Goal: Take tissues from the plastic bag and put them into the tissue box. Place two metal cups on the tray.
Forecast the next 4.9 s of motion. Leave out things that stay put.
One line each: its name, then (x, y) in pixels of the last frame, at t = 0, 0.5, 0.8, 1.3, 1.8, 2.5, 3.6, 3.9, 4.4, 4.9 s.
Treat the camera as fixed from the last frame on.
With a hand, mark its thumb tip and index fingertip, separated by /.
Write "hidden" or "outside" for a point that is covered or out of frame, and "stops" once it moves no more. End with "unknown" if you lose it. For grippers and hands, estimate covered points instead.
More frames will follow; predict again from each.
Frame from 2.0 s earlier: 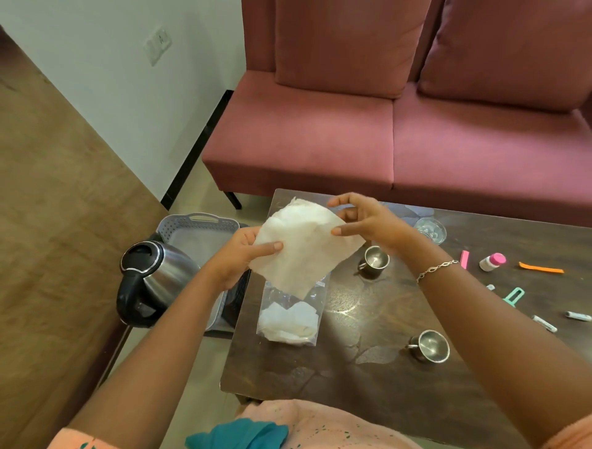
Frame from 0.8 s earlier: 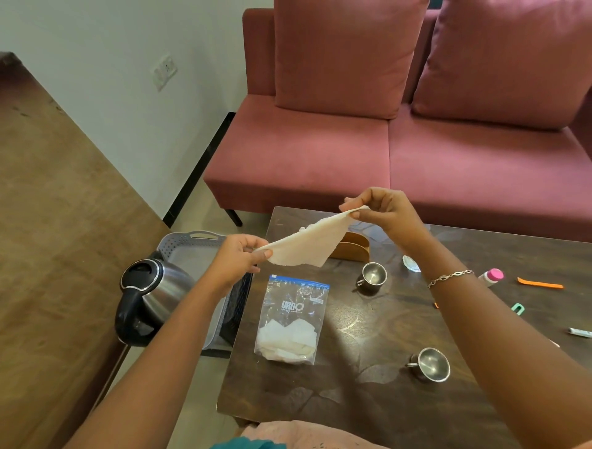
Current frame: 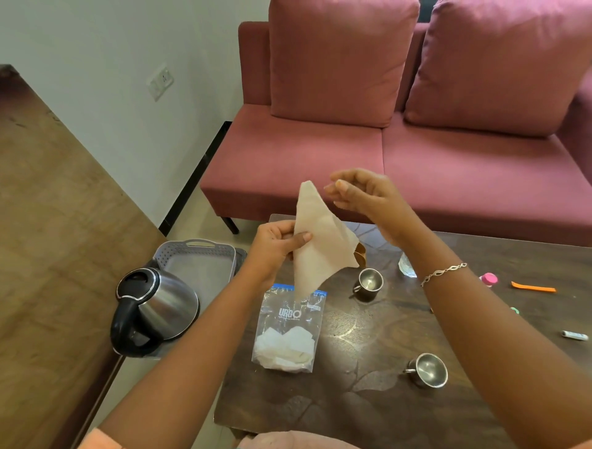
white paper tissue: (322, 239) (321, 227) (341, 218) (338, 247) (333, 253) (363, 249) stops
small steel cup: (369, 283) (369, 283) (369, 283) (369, 283) (369, 283) (369, 283) (350, 296) (323, 286) (210, 232) (159, 237)
small steel cup: (428, 370) (428, 370) (428, 370) (428, 370) (428, 370) (428, 370) (428, 370) (419, 358) (262, 263) (198, 250)
left hand: (308, 234)/(313, 227) (304, 236)/(298, 228) (312, 258)/(294, 230) (318, 275)/(312, 250) (321, 287)/(314, 261) (346, 293)/(341, 273) (339, 309)/(340, 312) (313, 303)/(315, 306) (199, 248)/(204, 248) (153, 252)/(157, 254)
right hand: (333, 195)/(327, 189) (335, 225)/(336, 221) (359, 210)/(358, 203) (350, 238)/(350, 235) (344, 254)/(341, 234) (380, 239)/(386, 226) (404, 362)/(403, 356) (395, 360)/(391, 353) (244, 278)/(237, 274) (188, 264)/(181, 264)

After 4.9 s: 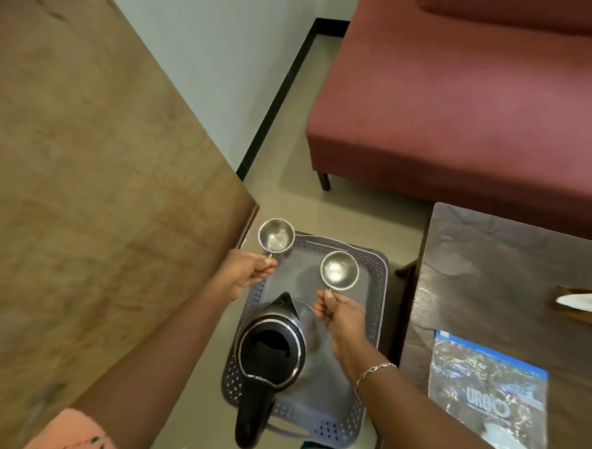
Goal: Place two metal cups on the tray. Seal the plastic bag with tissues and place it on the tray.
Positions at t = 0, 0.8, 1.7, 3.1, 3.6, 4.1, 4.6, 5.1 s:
small steel cup: (277, 236) (284, 254) stops
small steel cup: (339, 270) (325, 262) (318, 262) stops
clear zip bag of tissues: (488, 398) (488, 398) (488, 398) outside hidden hidden hidden hidden
left hand: (270, 263)/(275, 264) (282, 276)/(283, 275) (420, 337)/(413, 306) outside unknown
right hand: (324, 293)/(316, 295) (312, 281)/(306, 282) (475, 342)/(473, 334) outside unknown

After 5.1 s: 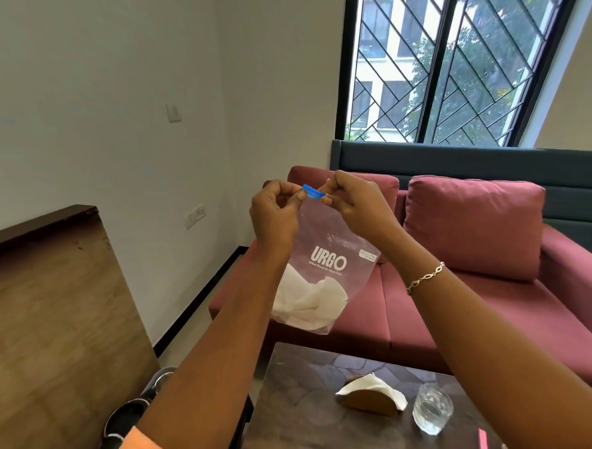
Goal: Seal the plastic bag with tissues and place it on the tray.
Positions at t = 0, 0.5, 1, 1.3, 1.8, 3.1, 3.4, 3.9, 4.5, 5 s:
clear zip bag of tissues: (322, 262) (313, 248) (320, 251) (328, 248) (329, 270) (240, 310) (205, 341) (172, 385) (167, 410) (166, 408)
left hand: (299, 190)/(297, 192) (269, 194)/(270, 193) (257, 184)/(260, 186) (268, 205)/(253, 204) (270, 247)/(255, 217) (198, 286)/(199, 287) (162, 322)/(163, 321) (138, 357)/(138, 356) (132, 387)/(133, 384) (121, 389)/(137, 379)
right hand: (324, 197)/(327, 197) (370, 210)/(374, 210) (361, 233)/(366, 204) (361, 223)/(382, 206) (356, 241)/(357, 222) (272, 297)/(270, 297) (224, 329)/(225, 330) (189, 366)/(192, 367) (185, 391)/(182, 391) (181, 395)/(186, 386)

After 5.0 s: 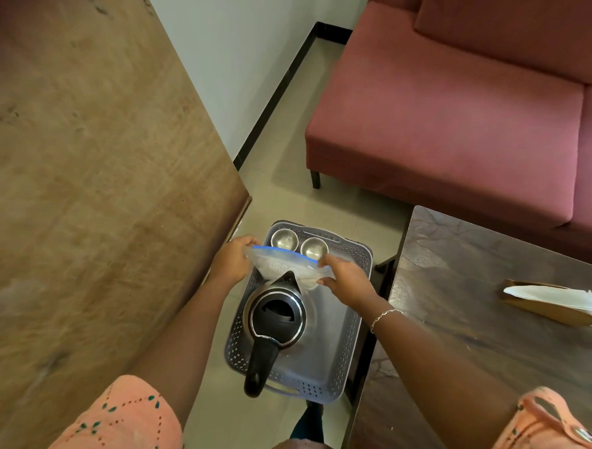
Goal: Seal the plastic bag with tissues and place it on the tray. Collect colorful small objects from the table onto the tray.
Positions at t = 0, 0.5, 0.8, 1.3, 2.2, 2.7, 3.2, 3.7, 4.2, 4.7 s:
clear zip bag of tissues: (287, 265) (276, 255) stops
small white bottle with pink cap: hidden hidden outside outside outside outside outside outside outside (400, 389)
mint green scoop: hidden hidden outside outside outside outside outside outside outside (522, 404)
left hand: (242, 257)/(256, 244) (345, 280)/(319, 240) (470, 371)/(441, 314) outside outside outside outside outside outside (402, 402)/(401, 386)
right hand: (320, 278)/(322, 264) (389, 301)/(409, 254) (520, 387)/(563, 340) outside outside outside outside outside outside (508, 432)/(487, 417)

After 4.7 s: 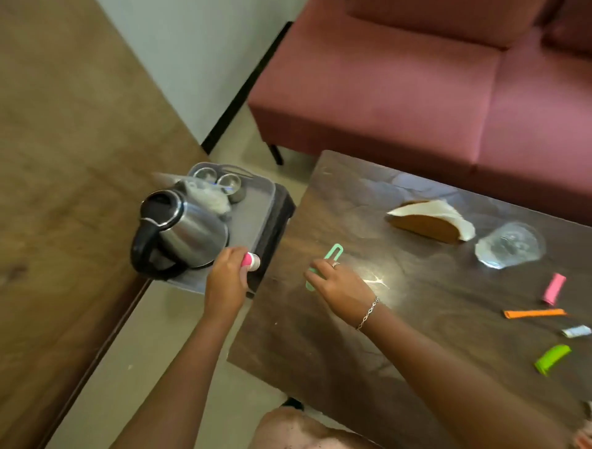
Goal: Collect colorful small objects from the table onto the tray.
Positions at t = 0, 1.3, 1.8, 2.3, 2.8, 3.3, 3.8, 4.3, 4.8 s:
small white bottle with pink cap: (250, 261) (212, 273) stops
mint green scoop: (329, 257) (229, 273) stops
lime green bag clip: (552, 358) (552, 358) (552, 358) (552, 358) (552, 358) (552, 348) (462, 320) (358, 281) (250, 286)
pink bag clip: (554, 289) (554, 289) (554, 289) (554, 289) (554, 289) (554, 289) (537, 292) (416, 254) (245, 241)
left hand: (242, 264)/(246, 255) (215, 277)/(206, 262) (330, 298)/(316, 258) (510, 360)/(502, 314) (569, 354)/(557, 342) (540, 349)/(535, 339) (452, 325)/(462, 321) (342, 294)/(347, 283) (245, 299)/(244, 292)
right hand: (320, 282)/(315, 280) (243, 262)/(234, 251) (341, 297)/(343, 260) (519, 361)/(542, 325) outside (574, 316)/(571, 311) (540, 292)/(545, 295) (418, 245)/(411, 248) (253, 232)/(252, 235)

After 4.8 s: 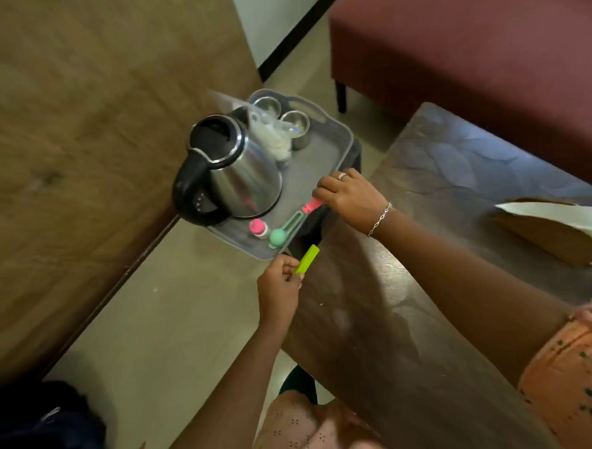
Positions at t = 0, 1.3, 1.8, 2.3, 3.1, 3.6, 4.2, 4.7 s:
lime green bag clip: (307, 260) (283, 211) (290, 208) (283, 212) (283, 212) (283, 212) (283, 212) hidden
pink bag clip: (313, 205) (276, 201) (285, 201) (285, 202) (277, 209) (277, 209) (277, 209) hidden
left hand: (298, 274)/(299, 265) (275, 223)/(273, 216) (249, 227)/(245, 218) (256, 233)/(254, 222) (260, 230)/(252, 221) (355, 251)/(336, 217) outside outside
right hand: (325, 195)/(321, 197) (293, 200)/(289, 196) (304, 193)/(303, 191) (303, 185)/(300, 184) (296, 186)/(292, 188) (369, 227)/(376, 190) outside outside

